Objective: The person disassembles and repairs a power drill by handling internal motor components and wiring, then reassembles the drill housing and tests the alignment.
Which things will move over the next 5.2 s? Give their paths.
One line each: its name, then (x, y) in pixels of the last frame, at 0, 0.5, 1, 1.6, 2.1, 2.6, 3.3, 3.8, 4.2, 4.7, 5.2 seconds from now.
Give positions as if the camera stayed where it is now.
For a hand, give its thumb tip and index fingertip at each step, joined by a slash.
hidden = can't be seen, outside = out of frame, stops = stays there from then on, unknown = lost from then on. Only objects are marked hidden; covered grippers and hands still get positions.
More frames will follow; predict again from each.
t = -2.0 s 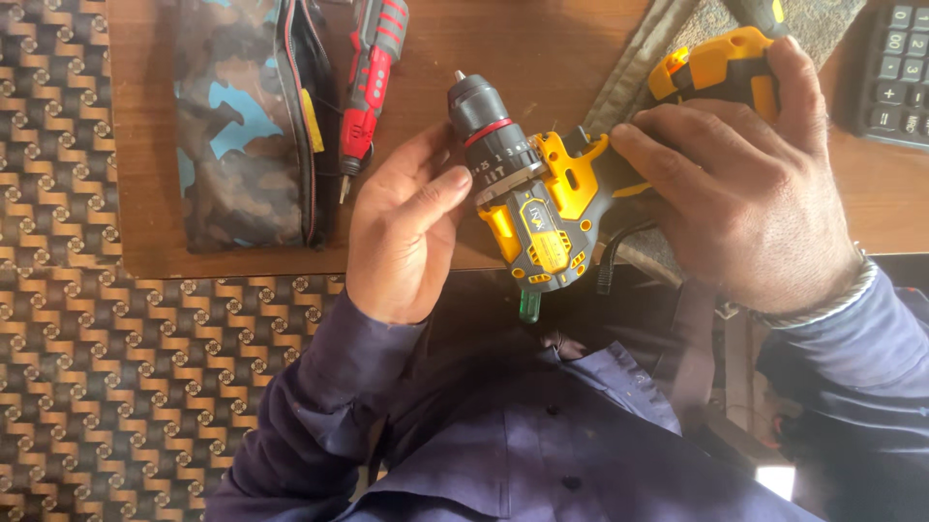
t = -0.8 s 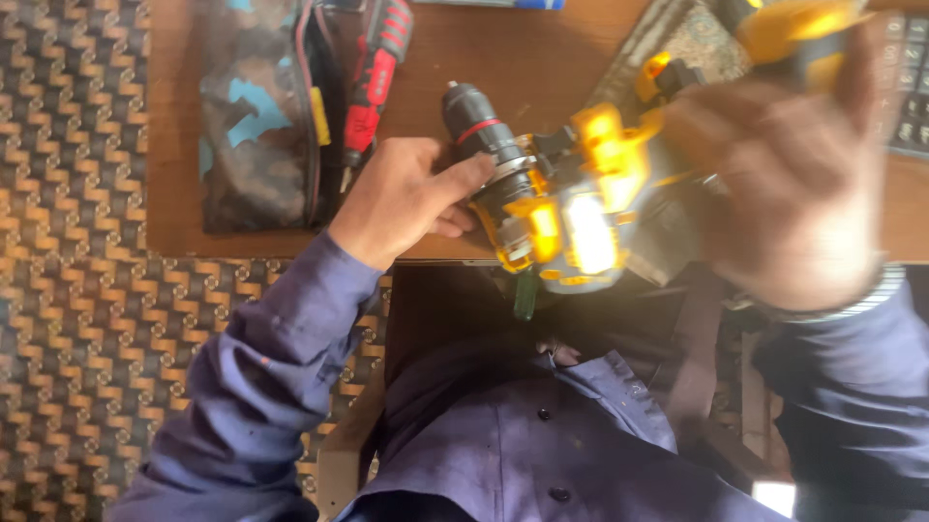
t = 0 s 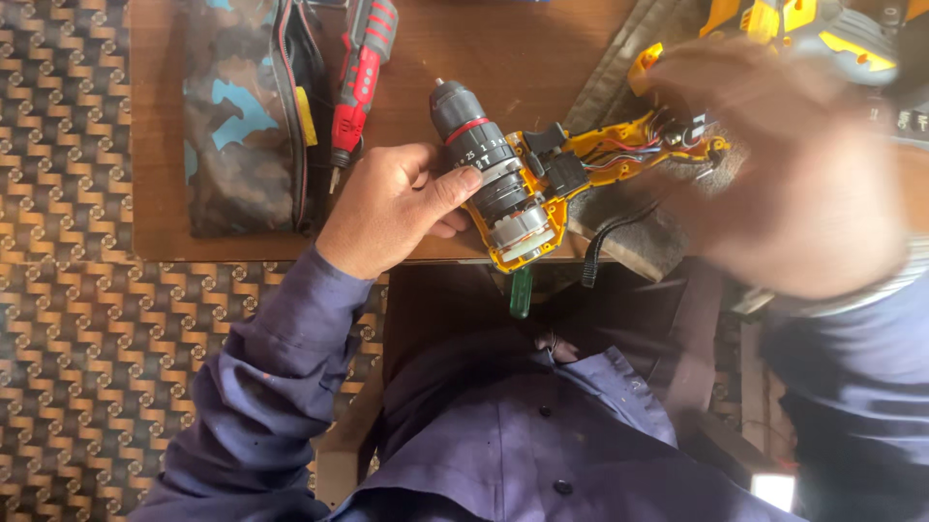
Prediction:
yellow cordless drill body with motor and chuck: (549, 177) (536, 173) (539, 176) (529, 197) (541, 182) (547, 178) (522, 191) (523, 193) (518, 195) (519, 197) (535, 195)
yellow and grey drill housing half: (827, 36) (827, 36) (827, 36) (827, 36) (836, 30) (846, 25) (634, 162) (637, 167) (635, 176) (626, 176) (620, 184)
left hand: (473, 174)/(471, 181) (475, 175)/(465, 174) (446, 175)/(486, 165) (504, 224)/(508, 195) (493, 201)/(495, 179) (490, 195)/(502, 175) (466, 172)/(500, 169) (470, 181)/(493, 190) (471, 190)/(499, 186) (497, 248)/(504, 195) (497, 246)/(513, 176)
right hand: (669, 191)/(684, 102) (556, 252)/(502, 82) (585, 258)/(550, 85) (562, 270)/(514, 131) unknown

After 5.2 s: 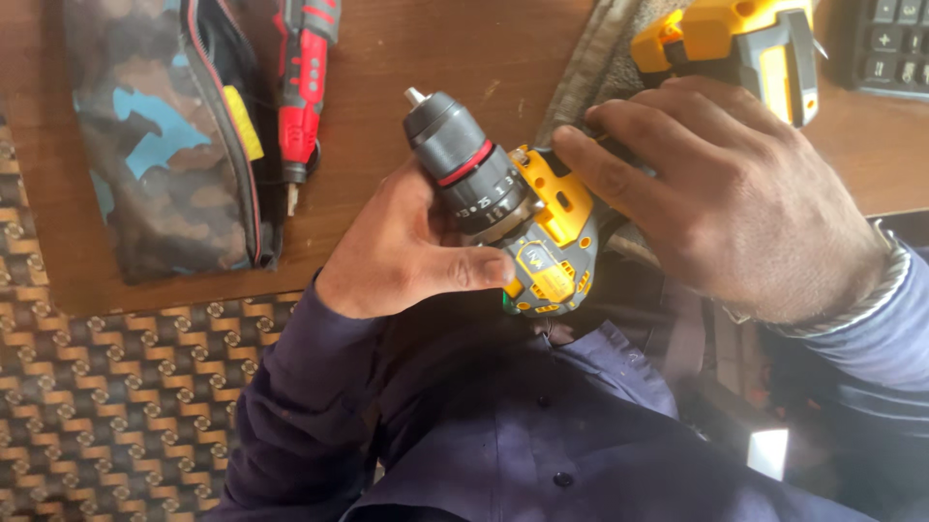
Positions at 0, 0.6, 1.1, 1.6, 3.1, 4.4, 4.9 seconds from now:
yellow cordless drill body with motor and chuck: (543, 203) (554, 198) (559, 197) (550, 197) (535, 154) (553, 227) (554, 218)
yellow and grey drill housing half: (631, 162) (649, 158) (649, 158) (642, 155) (625, 148) (640, 235) (640, 219)
left hand: (505, 275)/(512, 174) (514, 273)/(519, 163) (516, 272)/(512, 148) (518, 262)/(490, 127) (517, 213)/(485, 114) (533, 273)/(507, 164) (527, 270)/(498, 159)
right hand: (630, 208)/(568, 137) (636, 207)/(593, 123) (636, 215)/(576, 124) (592, 188)/(557, 108) (782, 126)/(784, 37) (696, 273)/(732, 149) (717, 246)/(754, 106)

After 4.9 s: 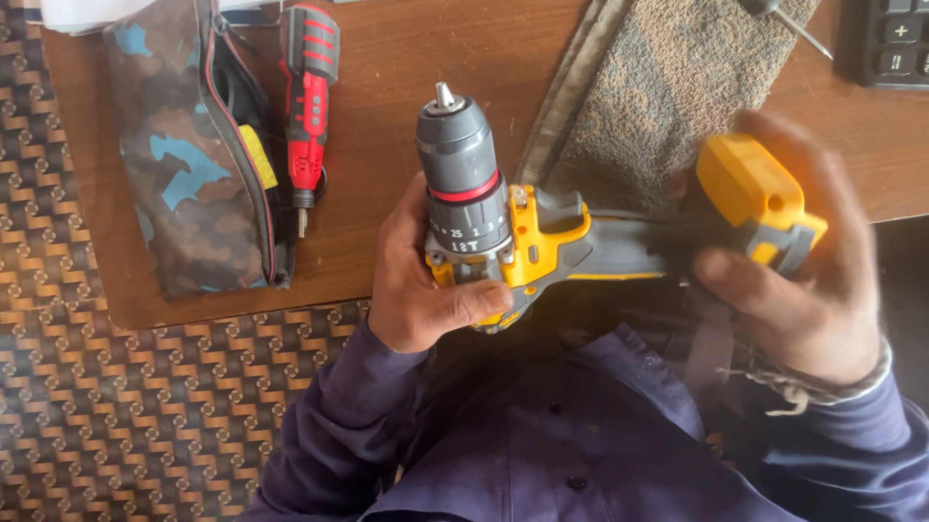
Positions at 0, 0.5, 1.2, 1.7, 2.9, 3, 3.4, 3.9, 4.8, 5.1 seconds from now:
yellow cordless drill body with motor and chuck: (540, 246) (518, 236) (520, 244) (522, 242) (501, 215) (503, 215) (505, 222) (515, 228) stops
yellow and grey drill housing half: (624, 246) (599, 226) (582, 221) (581, 222) (574, 201) (572, 199) (571, 206) (588, 210) (588, 220) (582, 220)
left hand: (511, 299)/(487, 190) (522, 300)/(478, 192) (521, 296)/(478, 187) (512, 315)/(474, 181) (436, 194)/(455, 147) (434, 196)/(455, 149) (448, 208)/(462, 158) (449, 213)/(460, 159) (457, 217)/(464, 164) (454, 214)/(467, 167)
right hand: (705, 273)/(745, 127) (531, 232)/(517, 162) (534, 234)/(529, 180) (537, 228)/(530, 178) (573, 233)/(521, 185) (585, 243)/(527, 186) (572, 241)/(536, 181) (586, 257)/(546, 185) (626, 185)/(639, 179) (626, 196)/(638, 187)

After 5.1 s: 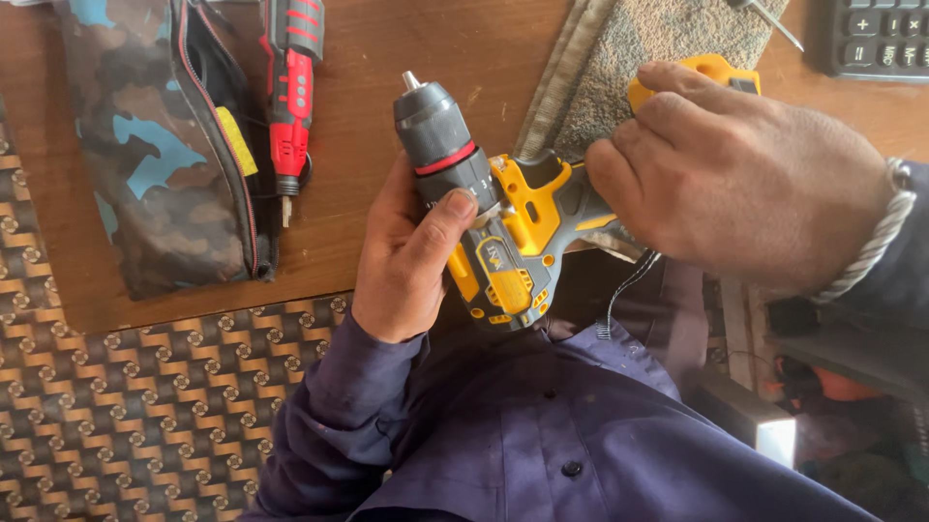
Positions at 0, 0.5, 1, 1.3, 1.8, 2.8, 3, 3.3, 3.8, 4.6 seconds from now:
yellow cordless drill body with motor and chuck: (517, 215) (519, 213) (530, 210) (526, 214) (536, 207) (535, 196) (531, 199) (532, 197) (532, 194) (532, 188)
yellow and grey drill housing half: (595, 200) (604, 202) (651, 262) (919, 144) (847, 28) (817, 54) stops
left hand: (460, 198)/(468, 152) (468, 192)/(470, 154) (453, 192)/(461, 150) (450, 196)/(456, 150) (451, 188)/(458, 142) (470, 199)/(464, 144) (481, 205)/(462, 142) (474, 209)/(461, 138) (470, 204)/(453, 135) (441, 191)/(448, 124)
right hand: (628, 179)/(642, 169) (655, 183)/(626, 146) (669, 196)/(635, 173) (667, 192)/(657, 143) (796, 66)/(833, 16) (552, 292)/(566, 245) (478, 293)/(502, 260) (472, 290)/(511, 259) (474, 291)/(517, 247) (492, 300)/(545, 243)

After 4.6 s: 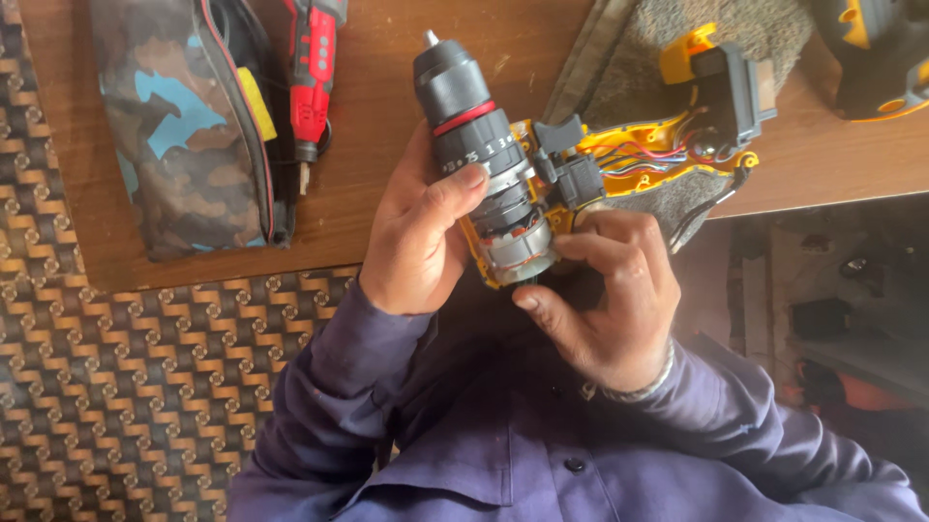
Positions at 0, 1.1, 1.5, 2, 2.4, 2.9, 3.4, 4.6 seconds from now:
yellow cordless drill body with motor and chuck: (563, 181) (650, 149) (639, 153) (648, 147) (659, 144) (657, 145) (657, 147) (650, 150)
left hand: (470, 179)/(481, 110) (558, 227)/(574, 185) (533, 228)/(497, 152) (580, 240)/(612, 147) (585, 226)/(625, 144) (584, 228)/(629, 149) (624, 225)/(643, 144) (602, 255)/(639, 151)
right hand: (512, 292)/(572, 239) (660, 259)/(706, 142) (662, 261)/(713, 145) (662, 258)/(709, 144) (663, 253)/(715, 139) (661, 259)/(713, 144) (654, 263)/(705, 150) (671, 263)/(716, 181)

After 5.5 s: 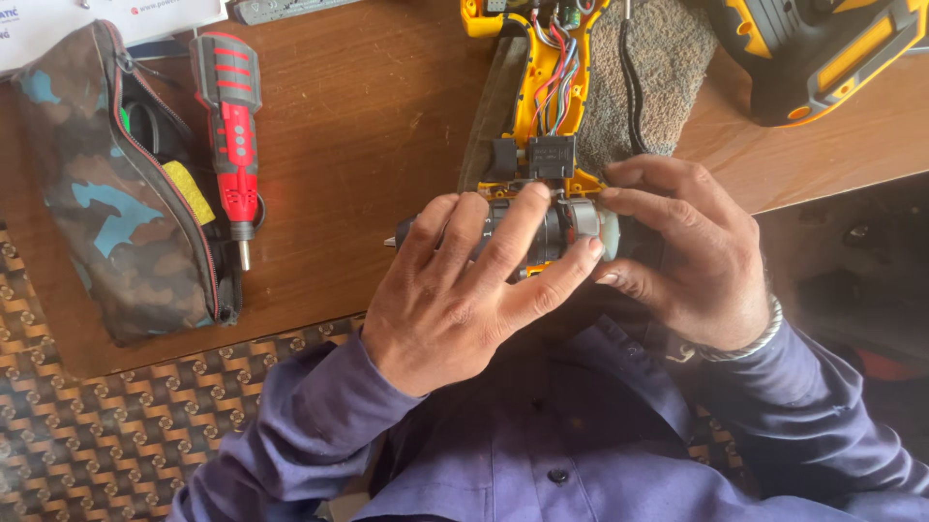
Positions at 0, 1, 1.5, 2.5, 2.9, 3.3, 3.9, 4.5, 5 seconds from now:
yellow cordless drill body with motor and chuck: (543, 177) (536, 162) (548, 156) (544, 167) (543, 172) (540, 181) (541, 174) (529, 165) (532, 160)
left hand: (527, 274)/(592, 237) (571, 281)/(577, 189) (578, 274)/(585, 182) (570, 269)/(555, 225) (586, 277)/(571, 202) (581, 276)/(510, 180) (566, 262)/(551, 198) (571, 246)/(557, 182) (573, 256)/(555, 184)
right hand: (588, 278)/(610, 193) (584, 279)/(603, 191) (598, 277)/(616, 191) (601, 269)/(611, 187) (592, 281)/(608, 200) (594, 285)/(601, 203) (588, 276)/(605, 190) (576, 268)/(594, 182) (583, 257)/(598, 182)

